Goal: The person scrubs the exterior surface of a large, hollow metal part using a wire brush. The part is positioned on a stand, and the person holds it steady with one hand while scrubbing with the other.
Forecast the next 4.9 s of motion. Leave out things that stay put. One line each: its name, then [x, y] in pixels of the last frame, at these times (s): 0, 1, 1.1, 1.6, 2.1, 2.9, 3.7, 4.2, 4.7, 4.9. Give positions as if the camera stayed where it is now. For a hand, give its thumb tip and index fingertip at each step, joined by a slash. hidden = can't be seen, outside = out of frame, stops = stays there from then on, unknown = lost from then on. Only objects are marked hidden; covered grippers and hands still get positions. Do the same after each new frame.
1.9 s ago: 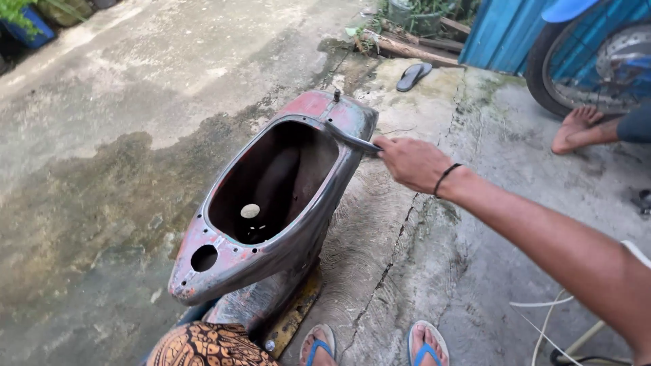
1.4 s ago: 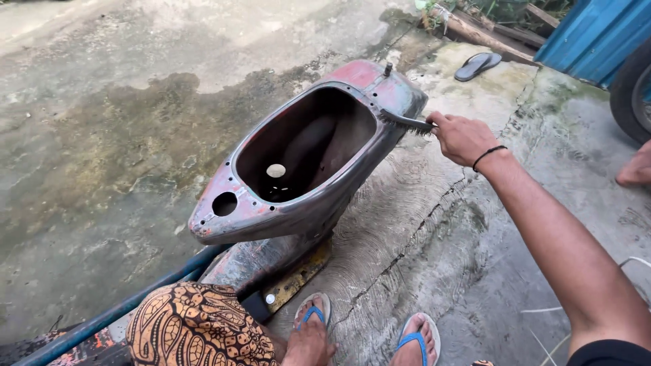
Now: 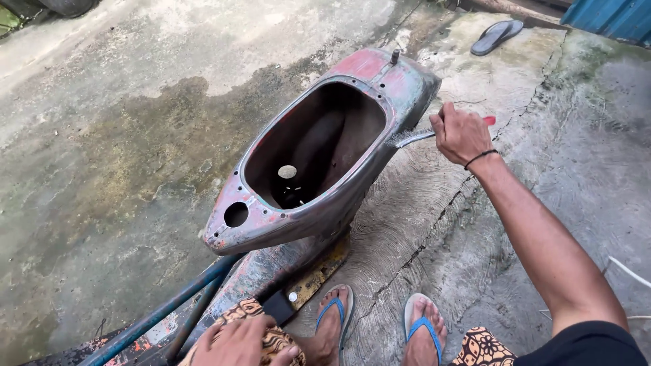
wire brush with grey and red handle: [439, 131] [405, 151] [422, 132] [434, 123] [430, 129] [423, 133] [402, 172] [411, 172] [407, 181] [422, 158]
left hand: [296, 343]/[272, 324] [342, 339]/[310, 335] [334, 336]/[300, 330] [296, 288]/[273, 291] [249, 257]/[234, 271] [242, 251]/[223, 265] [250, 191]/[226, 193] [264, 201]/[228, 178] stops
right hand: [431, 116]/[443, 123] [400, 140]/[407, 137] [420, 122]/[425, 127] [431, 114]/[433, 122] [427, 120]/[428, 126] [422, 125]/[421, 134] [402, 174]/[408, 175] [410, 170]/[412, 175] [408, 178]/[413, 183] [420, 161]/[427, 168]

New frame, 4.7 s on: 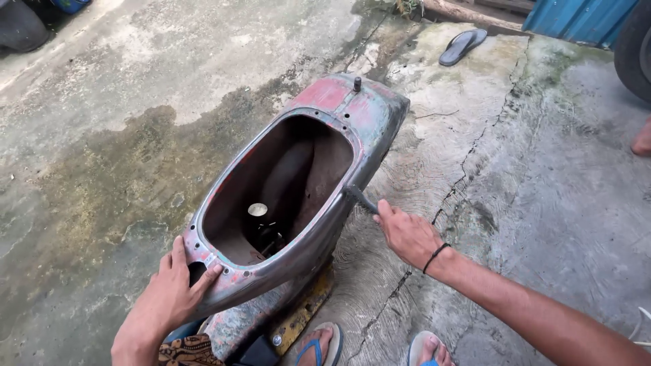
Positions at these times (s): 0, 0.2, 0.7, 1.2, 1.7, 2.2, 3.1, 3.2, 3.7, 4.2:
wire brush with grey and red handle: [378, 212] [392, 186] [396, 180] [389, 191] [393, 181] [377, 185] [383, 181] [362, 208] [360, 216] [367, 208]
right hand: [379, 210]/[386, 213] [390, 190]/[398, 196] [393, 183]/[401, 190] [386, 199]/[395, 197] [390, 188]/[400, 192] [373, 191]/[384, 195] [376, 187]/[383, 185] [361, 215]/[368, 209] [361, 218]/[367, 219] [364, 208]/[370, 209]

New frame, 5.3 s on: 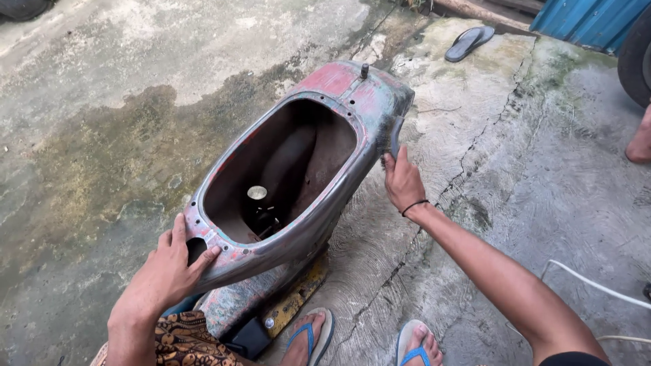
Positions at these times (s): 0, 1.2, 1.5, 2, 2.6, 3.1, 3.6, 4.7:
wire brush with grey and red handle: [395, 156] [394, 162] [373, 196] [396, 167] [372, 193] [366, 209] [373, 195] [377, 201]
right hand: [385, 162]/[388, 155] [385, 168]/[390, 167] [370, 194]/[373, 180] [382, 174]/[393, 170] [365, 199]/[374, 196] [364, 211]/[372, 202] [367, 206]/[376, 191] [370, 207]/[379, 198]

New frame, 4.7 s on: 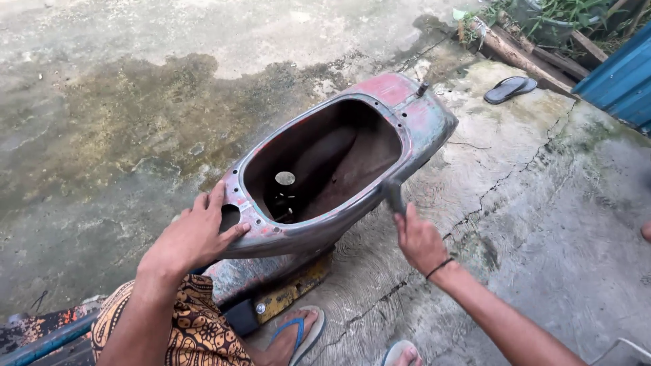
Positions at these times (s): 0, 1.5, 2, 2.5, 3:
wire brush with grey and red handle: [402, 215] [435, 188] [424, 195] [424, 194] [393, 222]
right hand: [394, 219]/[404, 212] [421, 194]/[432, 189] [412, 200]/[423, 195] [414, 198]/[423, 197] [387, 226]/[397, 219]

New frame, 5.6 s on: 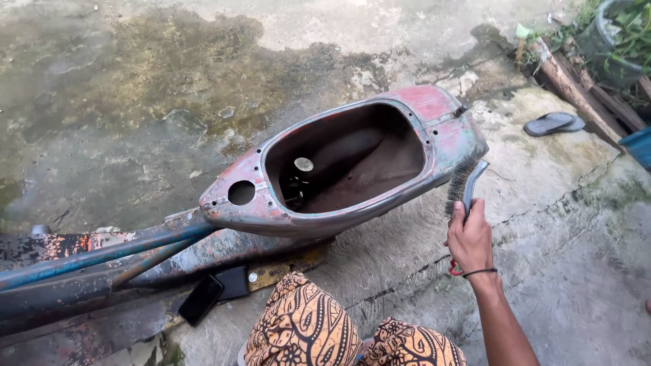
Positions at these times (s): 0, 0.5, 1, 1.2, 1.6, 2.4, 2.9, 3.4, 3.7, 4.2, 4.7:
wire brush with grey and red handle: [464, 211] [461, 223] [481, 233] [481, 218] [487, 225] [483, 237] [483, 217] [462, 219] [439, 222] [411, 236] [408, 229]
right hand: [460, 201]/[459, 209] [461, 220]/[458, 219] [480, 232]/[480, 230] [476, 218]/[478, 216] [482, 222]/[482, 220] [479, 241]/[479, 235] [477, 220]/[474, 214] [458, 220]/[459, 217] [433, 221]/[432, 218] [405, 233]/[404, 228] [404, 230]/[404, 224]

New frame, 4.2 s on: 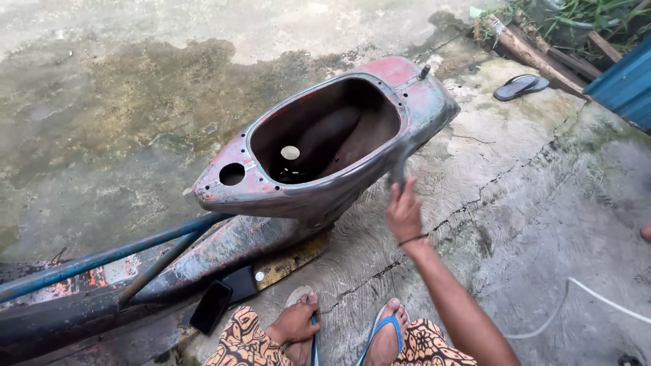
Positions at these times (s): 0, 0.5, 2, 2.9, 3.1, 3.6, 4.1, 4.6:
wire brush with grey and red handle: [400, 187] [396, 183] [397, 184] [418, 170] [386, 194] [395, 186] [411, 170] [426, 155]
left hand: [319, 320]/[318, 317] [331, 329]/[326, 321] [330, 325]/[318, 334] [324, 308]/[319, 290] [320, 299]/[319, 287] [331, 324]/[322, 331] [331, 321]/[326, 324] [332, 324]/[321, 331]
right hand: [393, 184]/[392, 182] [392, 183]/[392, 179] [393, 180]/[396, 171] [414, 169]/[415, 166] [386, 192]/[387, 188] [392, 184]/[390, 186] [406, 171]/[405, 170] [420, 159]/[421, 159]

